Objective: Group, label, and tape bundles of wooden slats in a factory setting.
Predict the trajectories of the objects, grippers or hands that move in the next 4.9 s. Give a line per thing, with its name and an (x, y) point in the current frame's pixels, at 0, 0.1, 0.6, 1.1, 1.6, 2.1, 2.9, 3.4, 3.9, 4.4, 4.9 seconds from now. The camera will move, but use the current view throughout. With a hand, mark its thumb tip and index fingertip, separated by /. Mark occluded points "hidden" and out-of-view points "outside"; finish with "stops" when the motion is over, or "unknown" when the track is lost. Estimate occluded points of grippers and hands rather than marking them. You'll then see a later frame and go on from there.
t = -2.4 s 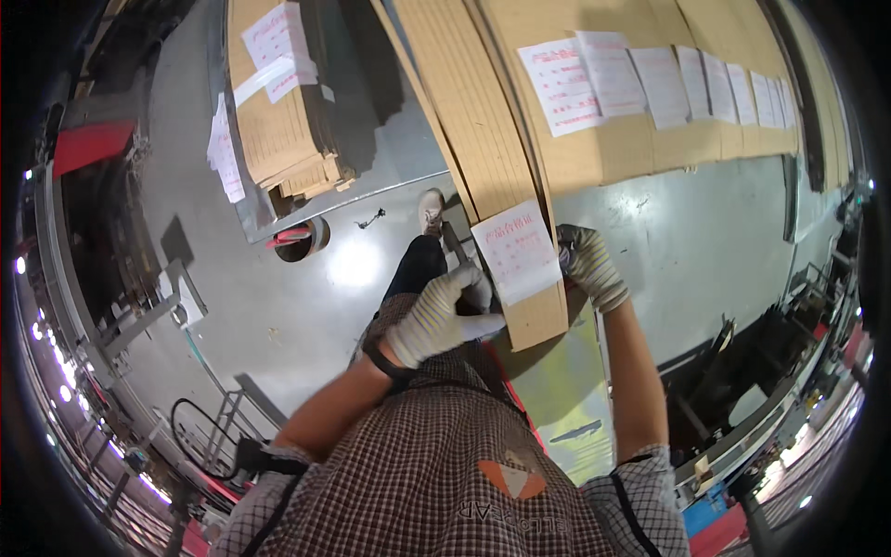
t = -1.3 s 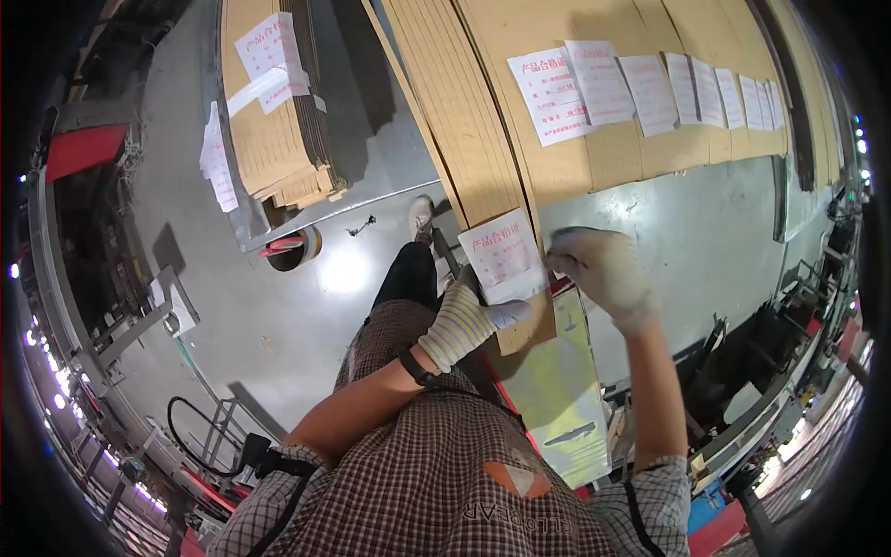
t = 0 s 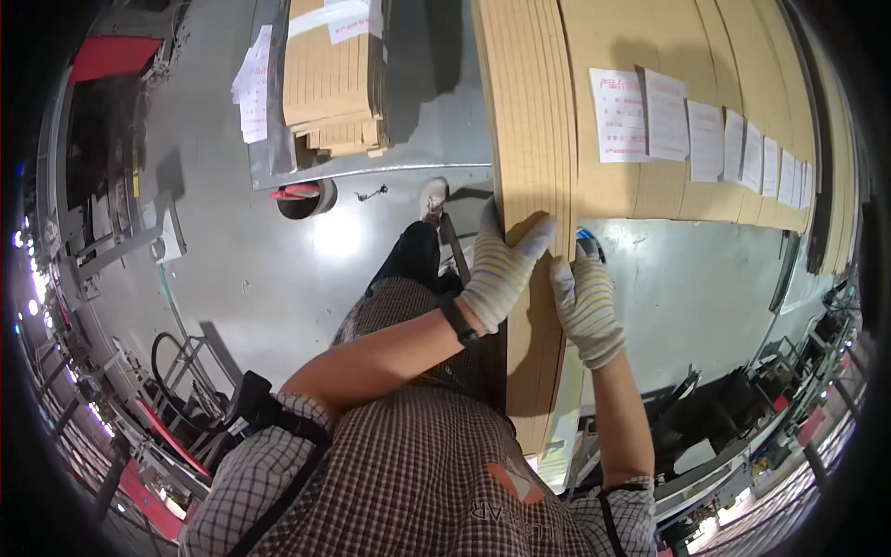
bundle of wooden slats: (536, 223) (527, 234) (527, 234) (539, 258) (535, 261) (531, 317) (545, 363) (538, 342) (526, 408) (526, 418) (475, 454)
roll of white tape: (589, 246) (611, 256) (595, 271) (444, 316) (586, 270) (579, 248) (608, 283) (441, 298) (539, 328) hidden hidden
left hand: (545, 239)/(514, 209) (521, 268)/(488, 225) (501, 267)/(502, 253) (456, 299)/(468, 289) (539, 319)/(523, 258) (527, 300)/(518, 263) (483, 306)/(485, 296) (448, 287)/(463, 285) (526, 277)/(534, 262) (532, 385)/(538, 369) (442, 446)/(489, 446)
right hand: (552, 274)/(562, 258) (578, 298)/(577, 269) (569, 287)/(576, 282) (500, 317)/(572, 275) (570, 281)/(569, 275) (547, 254)/(560, 263) (581, 310)/(593, 293) (505, 328)/(577, 287) (525, 343)/(534, 327) (623, 439)/(626, 434) (521, 549)/(529, 539)

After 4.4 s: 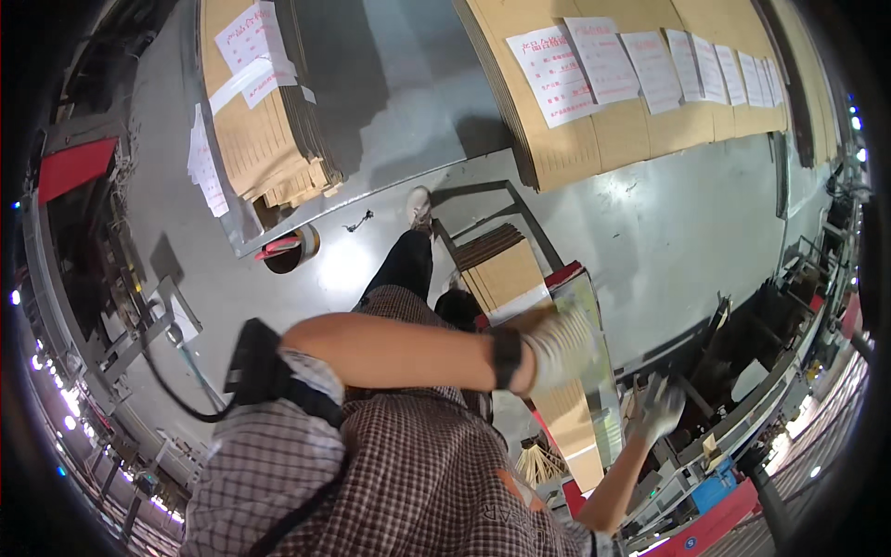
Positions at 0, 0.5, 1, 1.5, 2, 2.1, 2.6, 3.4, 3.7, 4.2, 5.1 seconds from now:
bundle of wooden slats: (560, 397) (524, 444) (464, 467) (532, 482) (387, 87) outside outside stops
bundle of wooden slats: (536, 86) (536, 86) (536, 86) (536, 86) (536, 86) (536, 86) (536, 86) outside (549, 41) (550, 138) (550, 138)
roll of white tape: hidden hidden hidden hidden hidden hidden hidden hidden hidden (656, 263) (609, 276)
white label with red print: (551, 77) (551, 77) (551, 77) (551, 77) (551, 77) (551, 77) (547, 66) (513, 99) (546, 149) (583, 243) (583, 243)
left hand: (559, 363)/(560, 345) (488, 444)/(534, 433) (465, 456)/(492, 431) (535, 496)/(576, 480) (496, 189)/(505, 167) (471, 153)/(456, 132) (557, 161)/(565, 101) (521, 121)/(489, 93) (558, 176)/(531, 162) (592, 331)/(571, 294) (544, 247)/(541, 224)
right hand: (668, 390)/(670, 384) (595, 524)/(601, 512) (483, 435)/(483, 410) outside (496, 380)/(490, 358) (508, 328)/(495, 308) (587, 310)/(583, 317) (555, 176)/(530, 169) (576, 225)/(568, 200) (641, 320)/(628, 271) (597, 247)/(631, 206)

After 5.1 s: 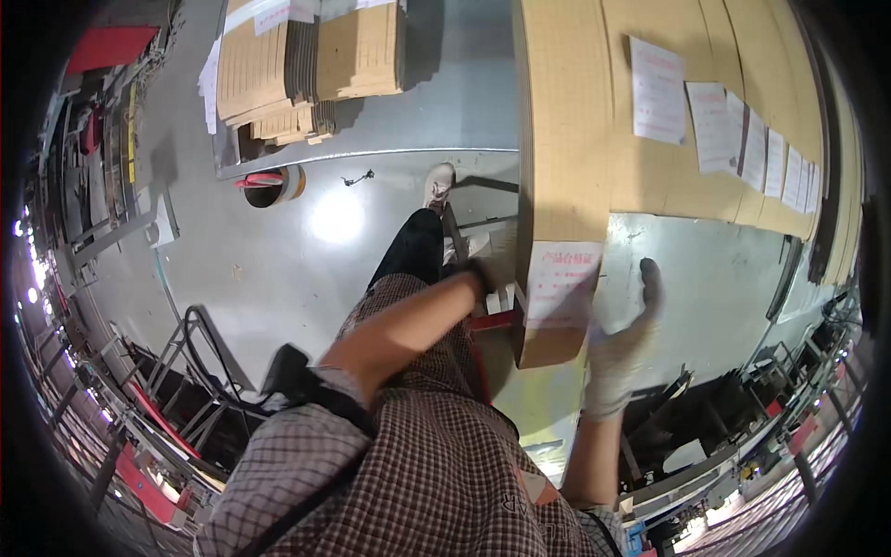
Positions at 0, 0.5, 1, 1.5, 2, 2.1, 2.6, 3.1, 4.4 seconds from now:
bundle of wooden slats: (564, 167) (582, 162) (580, 159) (578, 236) (578, 236) (578, 236) (570, 252) (565, 251) (559, 358)
roll of white tape: (579, 326) (548, 322) (613, 243) (639, 266) (624, 270) (624, 268) (462, 309) (621, 263) (650, 304)
white label with red print: (562, 284) (562, 284) (566, 288) (563, 389) (555, 454) (553, 466) (553, 466) (553, 466) hidden
left hand: (530, 268)/(536, 244) (547, 310)/(533, 269) (564, 183)/(567, 178) (540, 266)/(511, 218) (528, 241)/(536, 222) (544, 237)/(559, 233) (466, 285)/(485, 278) (560, 319)/(546, 255) (489, 329)/(486, 320)
right hand: (580, 290)/(631, 262) (519, 357)/(540, 325) (602, 250)/(599, 233) (612, 286)/(620, 255) (597, 281)/(602, 270) (596, 279)/(601, 264) (528, 307)/(600, 270) (604, 283)/(610, 274) (625, 332)/(642, 325)

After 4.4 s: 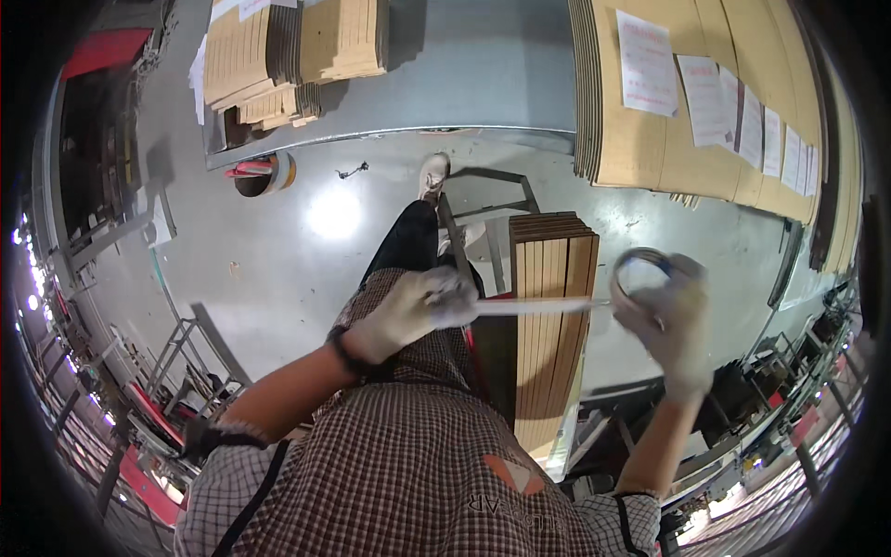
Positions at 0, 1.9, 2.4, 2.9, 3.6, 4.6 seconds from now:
bundle of wooden slats: (550, 341) (528, 361) (459, 511) (479, 486) outside (586, 12)
bundle of wooden slats: (622, 91) (622, 91) (622, 91) (622, 91) (622, 91) outside
white label with red print: hidden hidden hidden outside (513, 160) outside
left hand: (475, 312)/(473, 304) (502, 432)/(520, 418) (410, 414)/(455, 391) (436, 438)/(504, 430) outside (631, 120)/(602, 109)
right hand: (619, 311)/(636, 304) (498, 498)/(502, 490) (511, 536)/(534, 524) outside/(564, 552) (475, 342)/(478, 321) (604, 173)/(602, 157)

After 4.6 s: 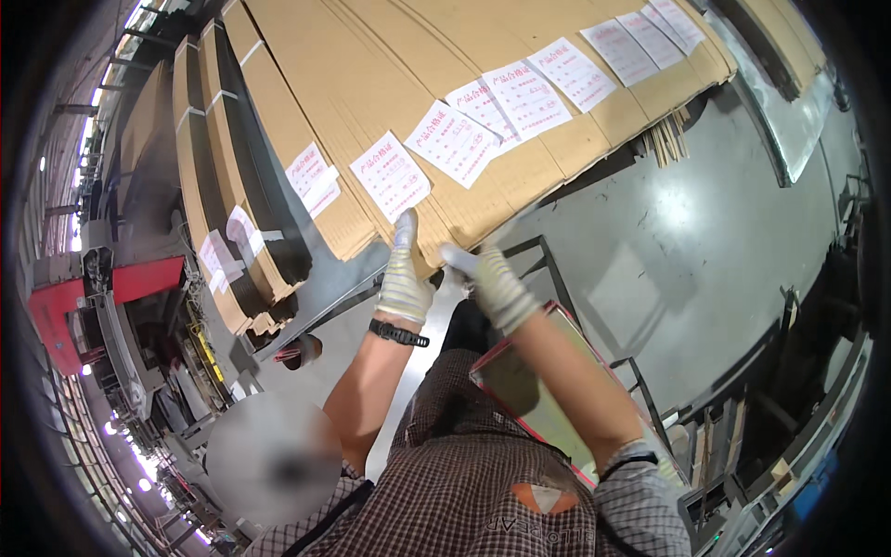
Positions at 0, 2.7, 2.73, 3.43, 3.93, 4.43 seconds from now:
bundle of wooden slats: (348, 125) (428, 253) (435, 255) (477, 293) (467, 286) (459, 296)
roll of white tape: hidden (523, 299) (537, 328) (527, 258) (423, 353) (522, 277)
white label with red print: (390, 175) (454, 355) (476, 376) hidden hidden (512, 448)
left hand: (413, 215)/(426, 206) (459, 313)/(444, 278) (486, 355)/(464, 310) (466, 330)/(469, 321) (420, 338)/(446, 330) (484, 335)/(472, 303)
right hand: (454, 251)/(463, 231) (498, 306)/(514, 295) (508, 330)/(535, 318) (515, 299)/(520, 286) (472, 351)/(504, 277) (505, 302)/(505, 297)

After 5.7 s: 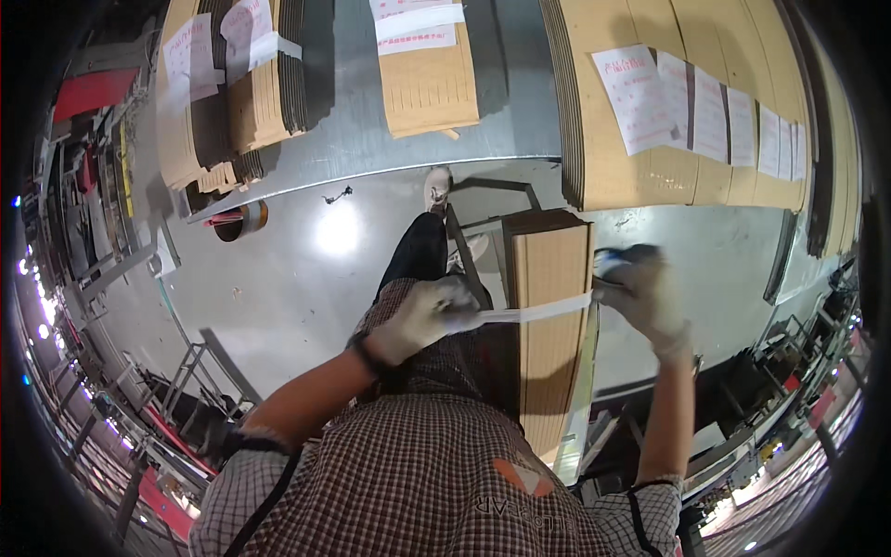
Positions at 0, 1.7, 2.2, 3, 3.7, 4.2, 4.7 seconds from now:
bundle of wooden slats: (425, 67) outside outside stops
bundle of wooden slats: (550, 334) (550, 334) (540, 391) (386, 465) (432, 533) (396, 133) outside
white label with red print: (415, 24) outside outside stops
white label with red print: hidden hidden (512, 537) hidden hidden (458, 345) outside
left hand: (480, 323)/(477, 308) (497, 56)/outside (529, 412)/(550, 400) (389, 448)/(420, 417) (466, 488)/(512, 477) (453, 168)/(472, 150) (535, 141)/(528, 99)
right hand: (591, 305)/(597, 289) (609, 478)/(608, 476) (512, 475)/(512, 456) (409, 425)/(419, 404) outside (481, 394)/(474, 375) (579, 330)/(575, 333)

